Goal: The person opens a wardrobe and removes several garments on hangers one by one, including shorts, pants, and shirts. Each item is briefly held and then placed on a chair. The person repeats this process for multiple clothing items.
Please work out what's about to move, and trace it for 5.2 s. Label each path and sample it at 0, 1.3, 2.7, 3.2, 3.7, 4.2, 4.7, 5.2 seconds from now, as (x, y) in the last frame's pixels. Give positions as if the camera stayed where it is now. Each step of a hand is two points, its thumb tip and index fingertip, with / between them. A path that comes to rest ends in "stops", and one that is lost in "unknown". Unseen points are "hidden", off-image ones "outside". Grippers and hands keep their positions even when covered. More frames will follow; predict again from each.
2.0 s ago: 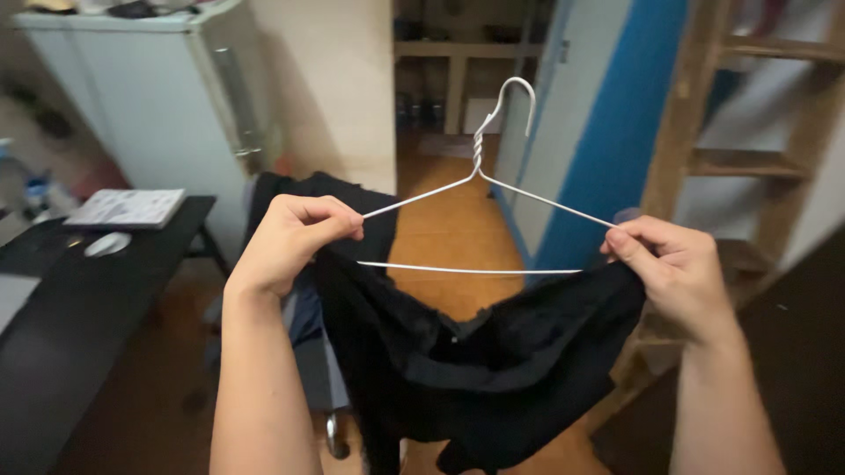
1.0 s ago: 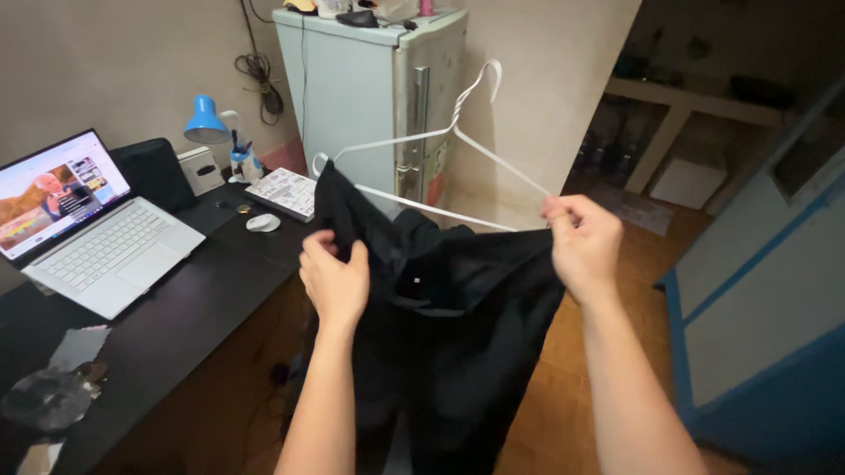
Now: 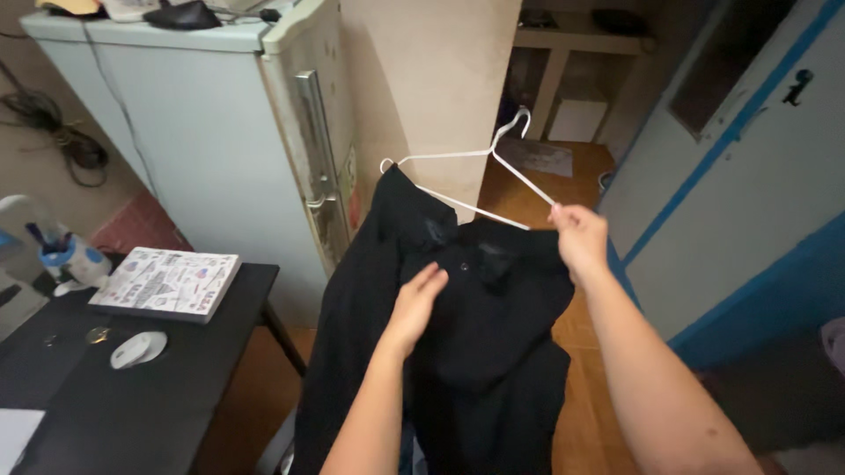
black buttoned trousers on white hanger: (449, 336) (438, 323) stops
left hand: (442, 270)/(435, 261) (558, 288)/(549, 273) unknown
right hand: (555, 206)/(552, 221) (599, 326)/(594, 320) unknown

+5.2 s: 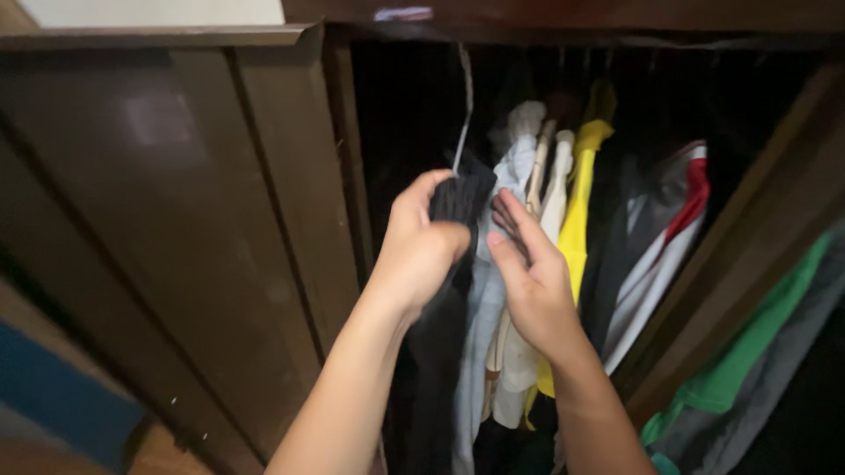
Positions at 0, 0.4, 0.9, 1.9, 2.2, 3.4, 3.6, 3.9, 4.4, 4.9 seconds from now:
black elastic-waist pants on hanger: (442, 323) (413, 398) outside outside hidden hidden hidden hidden hidden hidden
left hand: (464, 240)/(475, 187) (393, 411)/(413, 335) outside unknown
right hand: (491, 237)/(501, 191) (481, 246)/(491, 201) (355, 324)/(356, 272) outside outside unknown

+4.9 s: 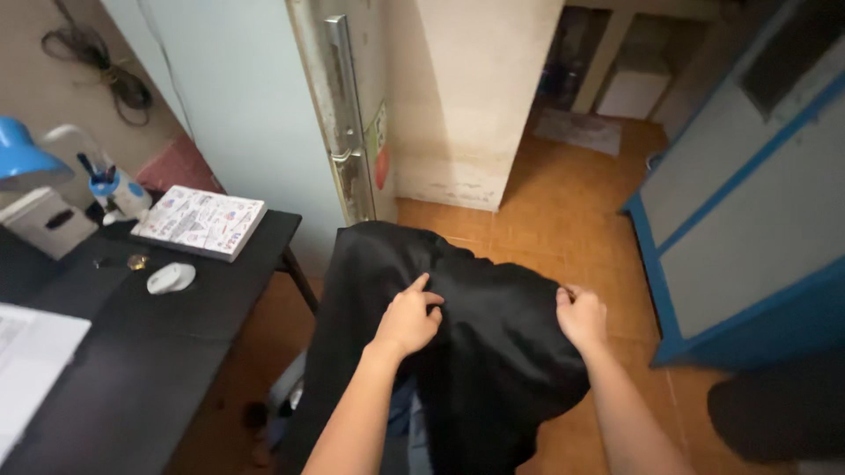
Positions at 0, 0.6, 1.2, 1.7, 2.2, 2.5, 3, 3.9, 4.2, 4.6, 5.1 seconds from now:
black elastic-waist pants on hanger: (456, 323) (437, 342) stops
left hand: (435, 312)/(440, 301) (439, 361)/(446, 337) outside/(604, 474) outside unknown
right hand: (560, 290)/(567, 284) (497, 362)/(509, 343) outside outside unknown

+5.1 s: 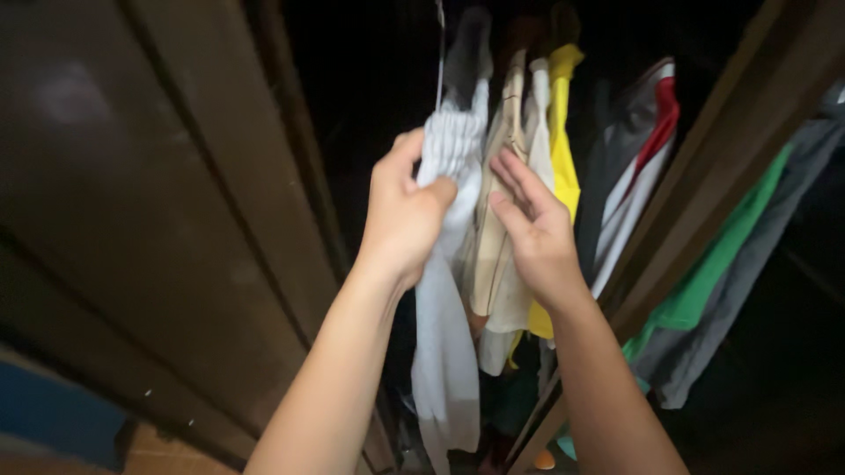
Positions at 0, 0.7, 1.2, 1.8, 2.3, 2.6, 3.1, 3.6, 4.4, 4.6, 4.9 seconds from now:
light grey sweatpants on hanger: (446, 270) (375, 409) outside hidden hidden hidden hidden hidden hidden hidden hidden
left hand: (452, 187)/(464, 130) outside/(295, 454) outside unknown
right hand: (495, 197)/(505, 153) (436, 271)/(455, 209) (247, 459)/(245, 440) unknown

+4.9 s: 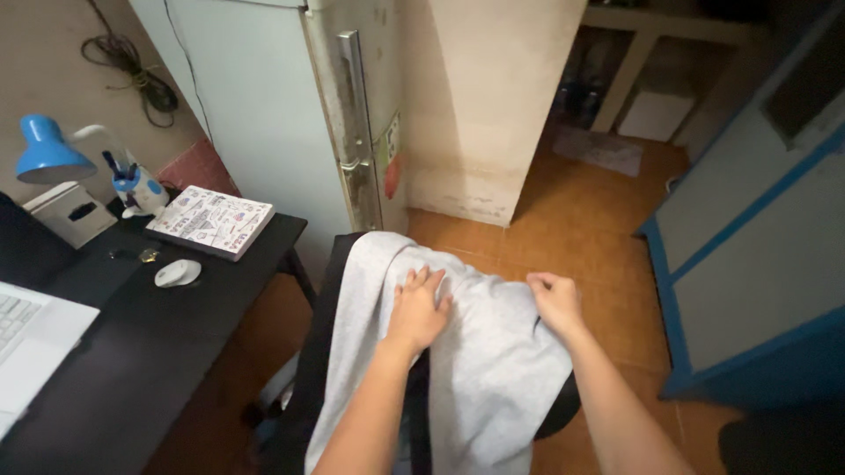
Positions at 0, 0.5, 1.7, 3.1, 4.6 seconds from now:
left hand: (449, 300)/(441, 272) (509, 338)/(504, 303) unknown
right hand: (531, 279)/(533, 280) (545, 337)/(543, 327) unknown

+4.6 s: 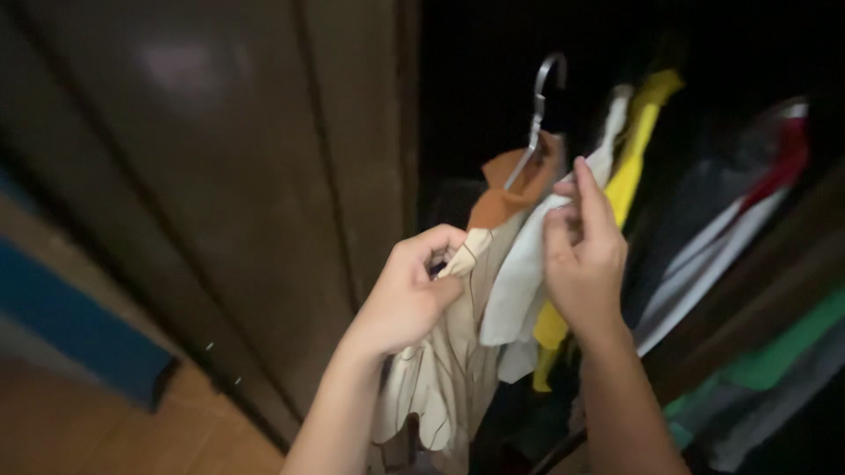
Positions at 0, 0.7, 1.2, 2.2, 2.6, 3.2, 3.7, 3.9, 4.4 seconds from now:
beige striped shirt with brown collar on hanger: (456, 323) outside outside hidden hidden hidden outside hidden hidden
left hand: (462, 283)/(485, 259) outside outside unknown
right hand: (555, 212)/(583, 159) (388, 326)/(394, 311) outside unknown

